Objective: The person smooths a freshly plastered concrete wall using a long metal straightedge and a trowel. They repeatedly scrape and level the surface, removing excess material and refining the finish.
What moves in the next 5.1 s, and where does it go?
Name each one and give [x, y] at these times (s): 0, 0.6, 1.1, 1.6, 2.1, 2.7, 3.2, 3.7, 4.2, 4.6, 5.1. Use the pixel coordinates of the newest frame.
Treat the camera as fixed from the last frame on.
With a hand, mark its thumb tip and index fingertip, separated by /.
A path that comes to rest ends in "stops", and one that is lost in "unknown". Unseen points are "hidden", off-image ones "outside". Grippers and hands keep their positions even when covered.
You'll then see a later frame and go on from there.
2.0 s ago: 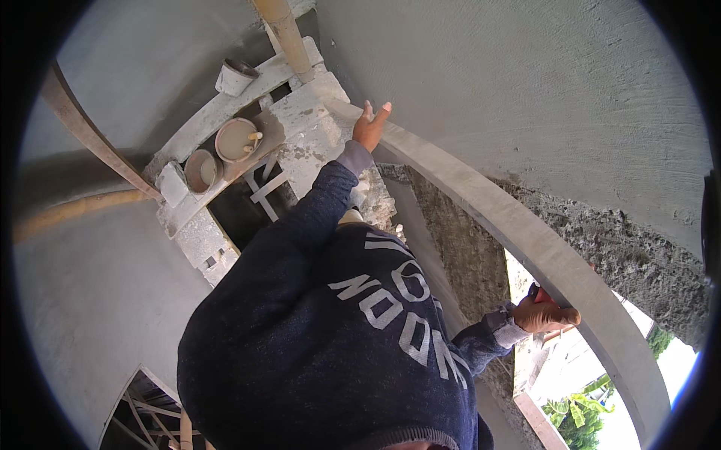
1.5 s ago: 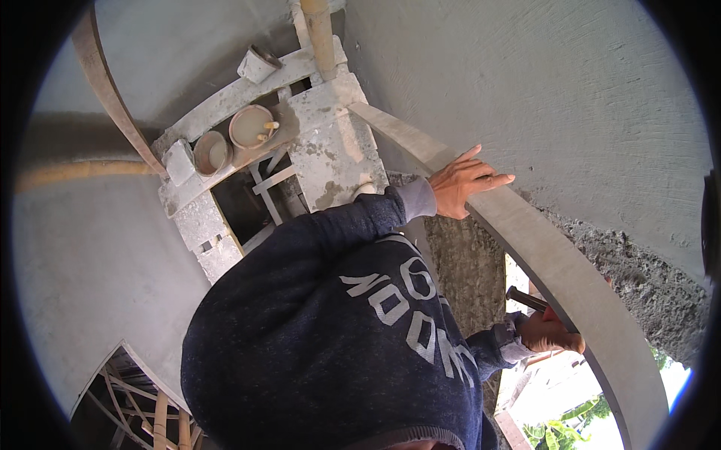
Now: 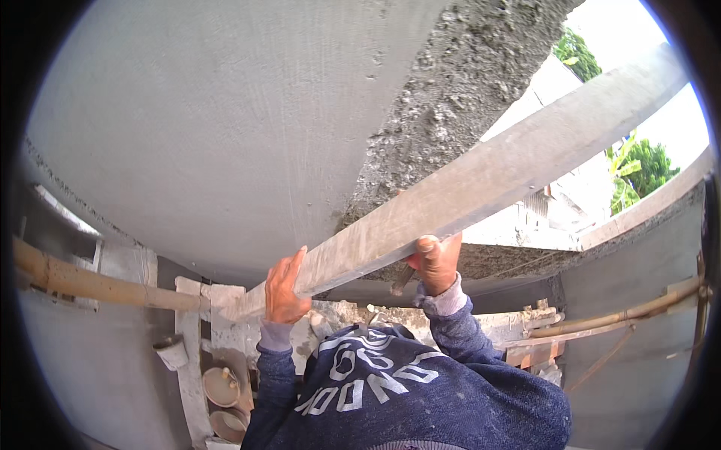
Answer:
long aluminum straightedge: [406, 223] [411, 218] [424, 255] [417, 266] [417, 271] [430, 287] [433, 294] [438, 297] [433, 298] [428, 301] [425, 298]
steel chisel with orange ribbed grip: [410, 267] [407, 291] [450, 306] [436, 313] [447, 304] [532, 282] [585, 262] [568, 259] [565, 260] [539, 276] [546, 274]
left hand: [306, 285]/[302, 246] [272, 342]/[273, 318] [286, 362]/[270, 326] [389, 348]/[373, 292] [393, 311]/[389, 283] [405, 314]/[398, 289] [408, 317]/[403, 294] [410, 318]/[406, 296] [409, 319]/[405, 295] stops
right hand: [429, 241]/[426, 195] [400, 288]/[393, 259] [450, 286]/[427, 266] [425, 300]/[408, 278] [442, 298]/[438, 296] [527, 281]/[528, 274] [569, 256]/[575, 244] [565, 264]/[563, 260] [560, 256]/[554, 255] [530, 272]/[534, 261] [570, 295]/[545, 265]

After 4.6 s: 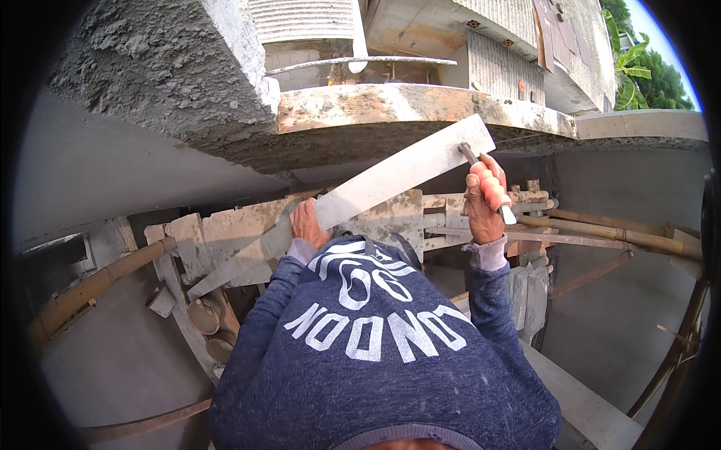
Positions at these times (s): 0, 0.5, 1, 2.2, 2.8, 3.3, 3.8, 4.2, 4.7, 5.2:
steel chisel with orange ribbed grip: [487, 182] [490, 189] [474, 192] [490, 185] [476, 169] [482, 168] [484, 167] [492, 168] [500, 160] [506, 166]
right hand: [468, 175]/[482, 156] [526, 242]/[495, 167] [477, 201]/[477, 170] [470, 185]/[484, 174] [468, 180]/[483, 170] [476, 176]/[487, 165] [482, 179]/[496, 168] [497, 181]/[508, 168] [505, 172]/[513, 159] [506, 175]/[509, 159]

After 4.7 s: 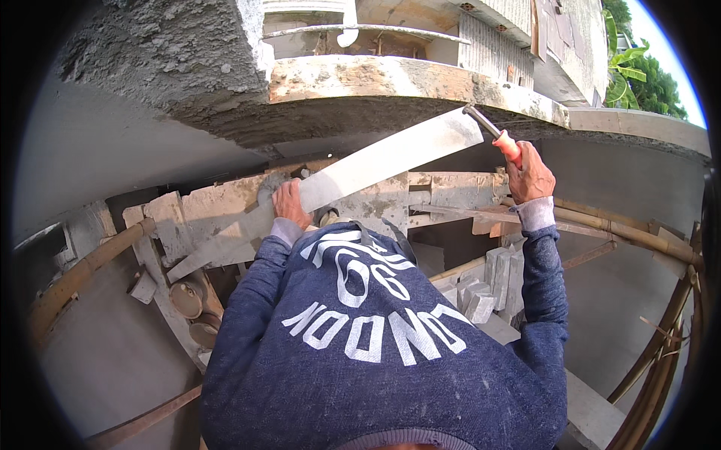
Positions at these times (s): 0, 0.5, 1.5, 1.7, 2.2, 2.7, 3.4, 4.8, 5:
long aluminum straightedge: [336, 180] [333, 182] [333, 189] [333, 185] [332, 185] [338, 193] [323, 189] [332, 195] [329, 191]
steel chisel with orange ribbed grip: [504, 143] [511, 150] [491, 157] [489, 156] [484, 154] [466, 146] [474, 143] [482, 148] [559, 187]
right hand: [508, 156]/[516, 143] [511, 158]/[516, 143] [506, 173]/[505, 157] [501, 174]/[504, 154] [497, 166]/[504, 145] [465, 146]/[478, 131] [471, 118]/[479, 121] [492, 176]/[499, 174] [501, 176]/[506, 177]

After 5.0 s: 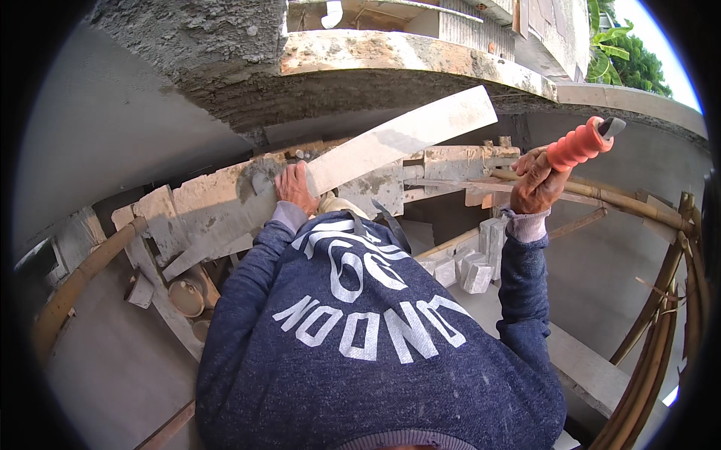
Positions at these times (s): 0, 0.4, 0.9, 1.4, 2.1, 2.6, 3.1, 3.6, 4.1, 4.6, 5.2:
long aluminum straightedge: [340, 164] [336, 159] [332, 160] [334, 162] [329, 162] [329, 160] [326, 160] [309, 136] [284, 156] [318, 161] [403, 161]
steel chisel with orange ribbed grip: [567, 152] [558, 153] [483, 114] [464, 118] [523, 117] [469, 113] [483, 113] [496, 139] [468, 119] [434, 85] [510, 65]
left hand: [315, 193]/[304, 162] [309, 190]/[297, 159] [308, 190]/[298, 159] [305, 192]/[298, 160] [304, 191]/[295, 159] [304, 190]/[294, 157] [298, 193]/[289, 160] [274, 190]/[260, 153] [260, 214]/[244, 179] [260, 228]/[250, 191] [309, 212]/[299, 183]
right hand: [516, 142]/[518, 143] [524, 137]/[524, 135] [496, 134]/[494, 136] [476, 137]/[470, 152] [485, 132]/[486, 127] [480, 132]/[484, 129] [494, 135]/[500, 133] [487, 153]/[475, 152] [460, 130]/[443, 123] [423, 92]/[407, 90] [511, 70]/[510, 68]

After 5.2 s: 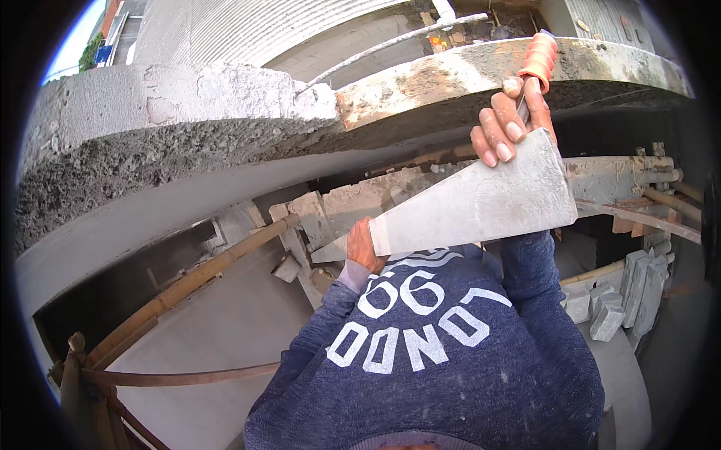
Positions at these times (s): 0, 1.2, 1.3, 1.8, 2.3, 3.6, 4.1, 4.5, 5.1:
long aluminum straightedge: [434, 220] [518, 204] [533, 195] [552, 164] [556, 166] [559, 169] [562, 167] [561, 161] [565, 166]
steel chisel with orange ribbed grip: [533, 81] hidden hidden [665, 185] [659, 205] [658, 173] hidden [680, 267] [647, 183]
left hand: [387, 244]/[378, 219] [507, 249]/[508, 180] [522, 247]/[523, 178] [538, 195]/[535, 140] [542, 185]/[547, 146] [551, 193]/[556, 156] [546, 196]/[552, 157] [535, 191]/[547, 159] [538, 197]/[550, 165]

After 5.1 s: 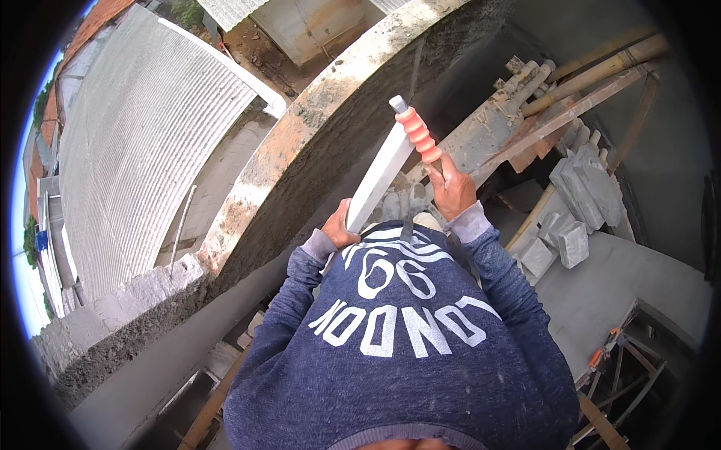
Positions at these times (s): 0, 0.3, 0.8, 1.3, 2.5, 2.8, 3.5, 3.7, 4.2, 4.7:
long aluminum straightedge: [370, 191] [364, 191] [352, 196] [344, 197] [349, 195] [344, 185] [309, 205] [311, 208] [315, 221] [329, 230]
steel chisel with orange ribbed grip: [424, 144] [519, 159] [508, 179] [501, 176] [417, 160] [471, 164] [411, 138] [384, 102] [387, 104] [417, 116]
left hand: [360, 236]/[356, 201] [354, 238]/[348, 202] [345, 242]/[345, 204] [336, 244]/[342, 207] [343, 249]/[342, 210] [343, 229]/[324, 196] [330, 187]/[305, 174] [328, 185]/[309, 174] [334, 194]/[316, 178] [353, 210]/[336, 191]
right hand: [434, 169]/[440, 167] [515, 161]/[501, 167] [499, 182]/[493, 188] [492, 183]/[485, 189] [405, 188]/[406, 197] [463, 179]/[459, 185] [417, 160]/[424, 174] [388, 131]/[399, 140] [392, 118]/[405, 117] [443, 126]/[450, 119]

